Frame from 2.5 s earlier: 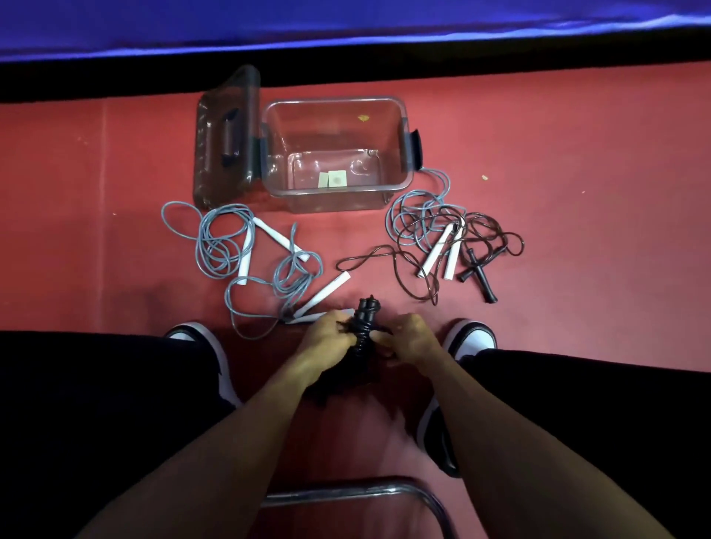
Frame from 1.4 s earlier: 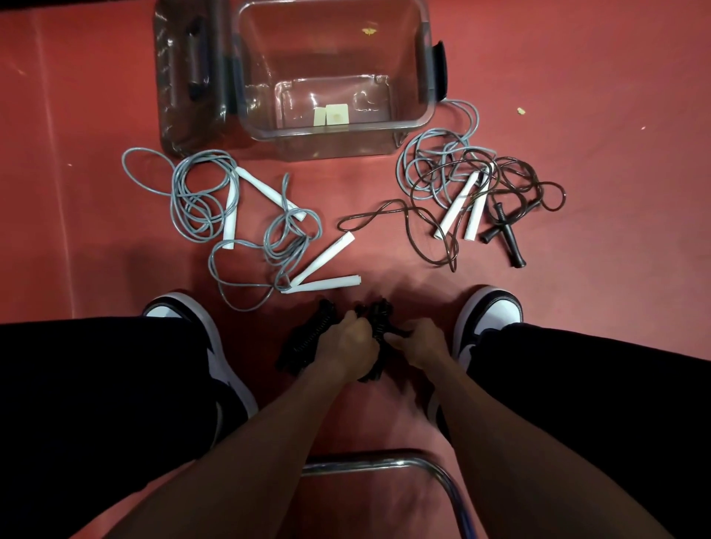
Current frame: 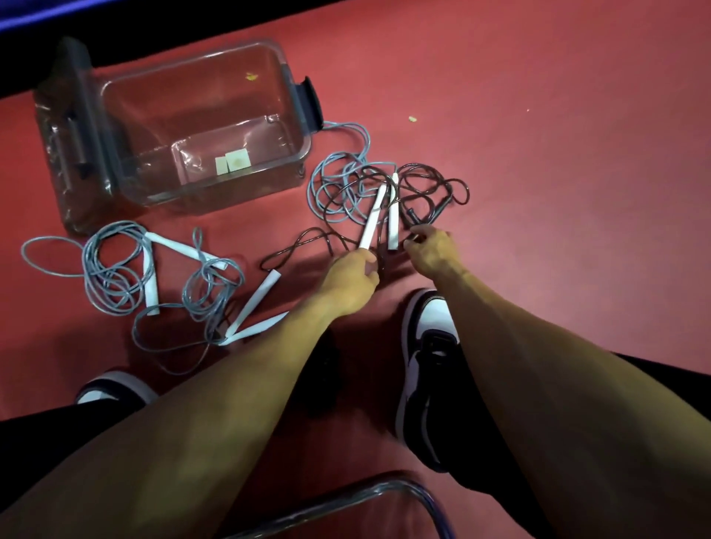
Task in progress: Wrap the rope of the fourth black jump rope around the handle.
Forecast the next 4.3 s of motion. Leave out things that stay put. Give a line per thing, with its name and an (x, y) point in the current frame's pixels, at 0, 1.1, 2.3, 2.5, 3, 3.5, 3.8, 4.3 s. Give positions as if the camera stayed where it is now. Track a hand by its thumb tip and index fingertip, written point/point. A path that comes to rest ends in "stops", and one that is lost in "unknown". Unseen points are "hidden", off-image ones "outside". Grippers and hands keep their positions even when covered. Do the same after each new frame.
black jump rope with dark cord: (422, 226) (374, 260) (207, 177) (104, 138) outside outside outside outside
left hand: (372, 272)/(371, 258) (363, 262)/(360, 263) (121, 108)/(147, 160) outside unknown
right hand: (405, 244)/(406, 235) (364, 260)/(360, 262) (258, 185)/(184, 190) (75, 171)/(85, 133) outside (18, 161)/(91, 145) (7, 174)/(17, 139) outside

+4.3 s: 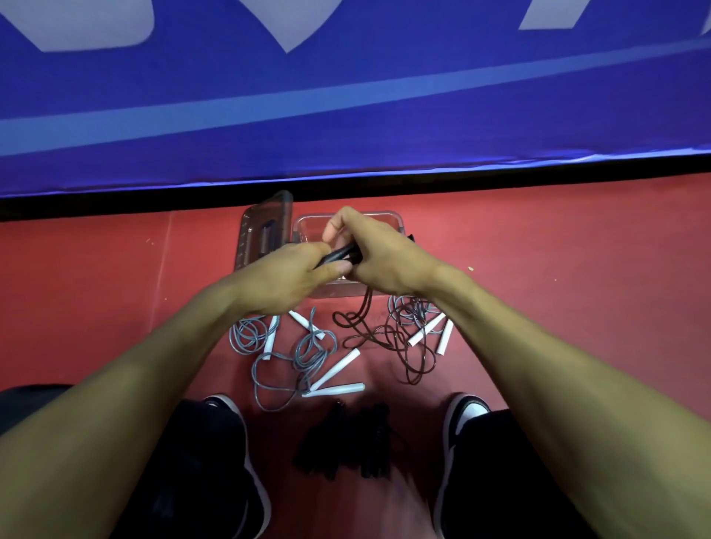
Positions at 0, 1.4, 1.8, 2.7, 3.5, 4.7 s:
black jump rope with dark cord: (338, 258) (327, 247) (337, 229) (334, 223) (338, 221) (348, 235)
left hand: (349, 262)/(329, 280) (358, 226)/(348, 237) (342, 194)/(357, 244) (359, 222)/(330, 248) (361, 234)/(333, 235) (365, 222)/(382, 229)
right hand: (345, 269)/(329, 246) (374, 198)/(373, 213) (372, 199)/(372, 231) (367, 191)/(371, 223) (361, 187)/(373, 220) (398, 166)/(399, 210)

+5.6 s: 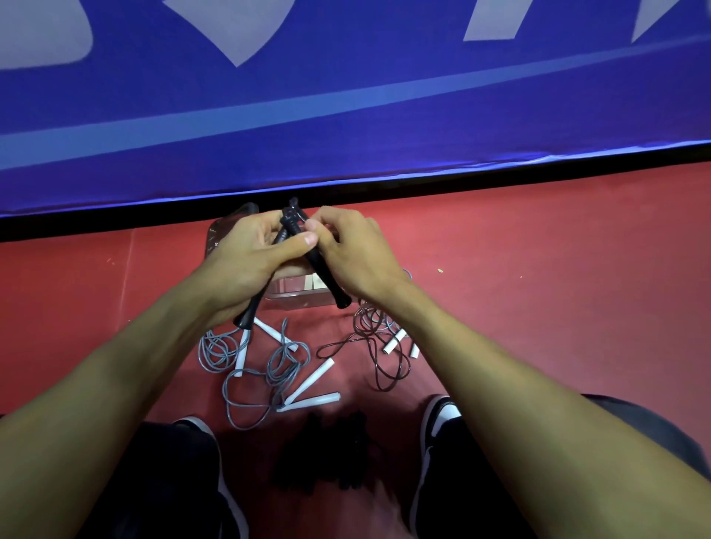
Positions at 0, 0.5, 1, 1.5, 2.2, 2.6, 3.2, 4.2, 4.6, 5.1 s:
black jump rope with dark cord: (291, 250) (280, 251) (306, 241) (287, 249) (294, 244) (290, 247) (296, 241) (309, 246) (297, 239) (319, 223)
left hand: (316, 237)/(321, 237) (307, 233)/(297, 238) (299, 251)/(298, 252) (312, 259)/(308, 253) (316, 246)/(309, 254) (315, 260)/(287, 251) (318, 247)/(303, 239) (325, 242)/(310, 255) (320, 249)/(308, 244) (313, 229)/(310, 256)
right hand: (312, 220)/(314, 245) (311, 232)/(310, 270) (288, 223)/(326, 276) (299, 219)/(315, 262) (299, 215)/(336, 255) (297, 213)/(300, 255) (296, 213)/(301, 258) (310, 194)/(335, 245) (306, 203)/(330, 264) (300, 196)/(328, 257)

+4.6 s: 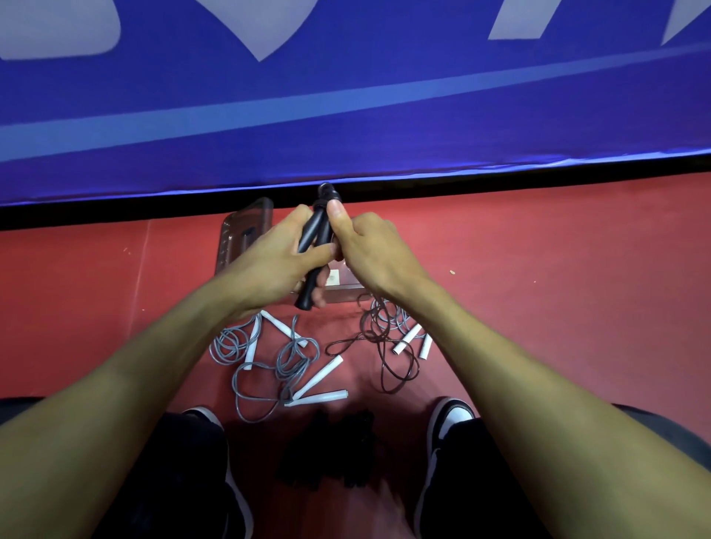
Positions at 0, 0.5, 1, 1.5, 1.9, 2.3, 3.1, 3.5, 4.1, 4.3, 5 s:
black jump rope with dark cord: (317, 235) (339, 220) (318, 226) (331, 232) (329, 221) (317, 222) (325, 222) (323, 226) (330, 226) stops
left hand: (339, 246)/(328, 240) (334, 225)/(329, 252) (333, 253)/(309, 243) (326, 253)/(334, 226) (314, 214)/(325, 241) (330, 240)/(303, 238) (329, 239)/(329, 238) (337, 261)/(317, 248) (336, 237)/(319, 245) (337, 251)/(308, 245) (333, 241)/(327, 243)
right hand: (327, 199)/(348, 261) (322, 192)/(346, 254) (325, 208)/(340, 253) (325, 202)/(349, 255) (333, 192)/(341, 254) (333, 203)/(341, 256) (323, 203)/(348, 257) (316, 210)/(317, 255) (328, 198)/(347, 244) (321, 202)/(342, 261) (323, 207)/(334, 251)

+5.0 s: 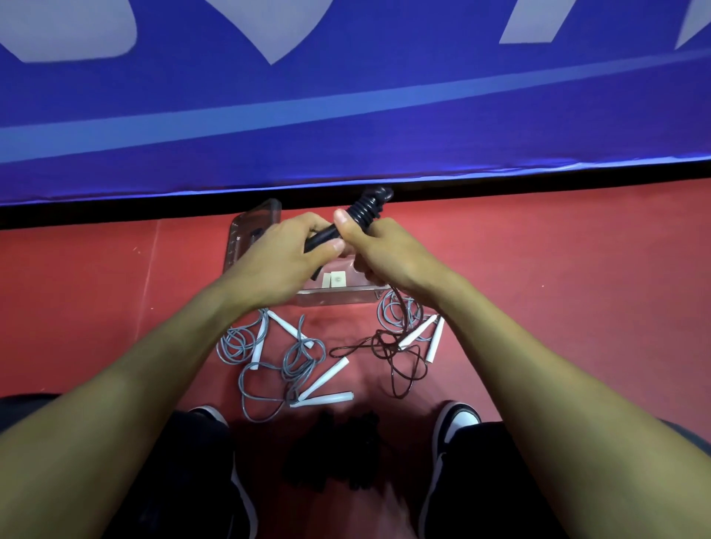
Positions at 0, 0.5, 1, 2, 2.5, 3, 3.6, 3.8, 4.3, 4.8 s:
black jump rope with dark cord: (344, 226) (336, 216) (342, 217) (336, 215) (339, 210) (338, 208) (353, 208) (354, 203) (346, 205) (346, 204)
left hand: (344, 243)/(337, 244) (339, 248)/(326, 241) (328, 214)/(344, 238) (326, 212)/(345, 238) (343, 230)/(343, 219) (350, 244)/(317, 240) (352, 244)/(353, 230) (329, 215)/(348, 229) (343, 242)/(337, 215) (325, 204)/(342, 230)
right hand: (334, 210)/(344, 253) (329, 215)/(361, 264) (338, 201)/(349, 256) (339, 203)/(352, 260) (320, 210)/(349, 265) (332, 203)/(349, 259) (322, 206)/(344, 247) (333, 182)/(344, 236) (340, 203)/(350, 259) (333, 192)/(356, 247)

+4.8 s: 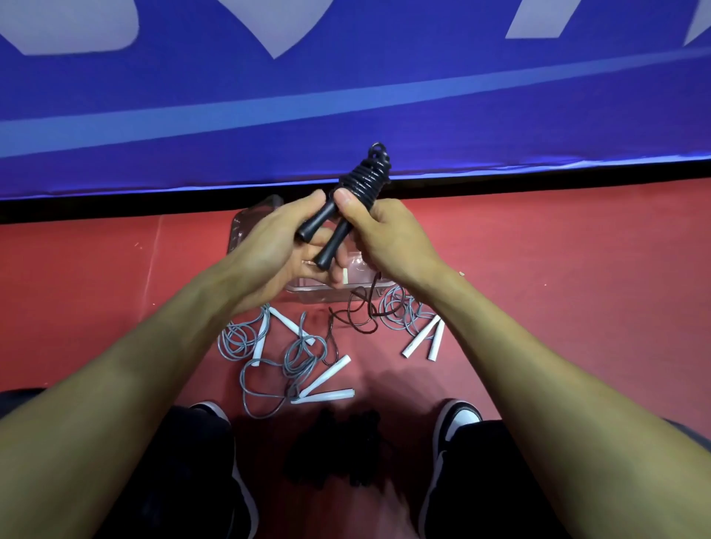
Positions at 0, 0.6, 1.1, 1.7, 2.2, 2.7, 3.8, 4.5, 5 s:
black jump rope with dark cord: (350, 200) (356, 196) (336, 200) (333, 186) (350, 202) (348, 207) (316, 195) (332, 193) (297, 187)
left hand: (329, 200)/(346, 226) (338, 222)/(346, 205) (340, 245)/(325, 235) (337, 208)/(344, 202) (334, 217)/(348, 231) (336, 237)/(318, 217) (340, 216)/(330, 216) (330, 206)/(339, 210) (303, 193)/(305, 196)
right hand: (336, 188)/(360, 243) (340, 196)/(369, 255) (319, 210)/(343, 265) (349, 221)/(340, 245) (328, 201)/(350, 254) (332, 204)/(338, 270) (330, 253)/(341, 263) (330, 227)/(343, 253) (354, 229)/(356, 261)

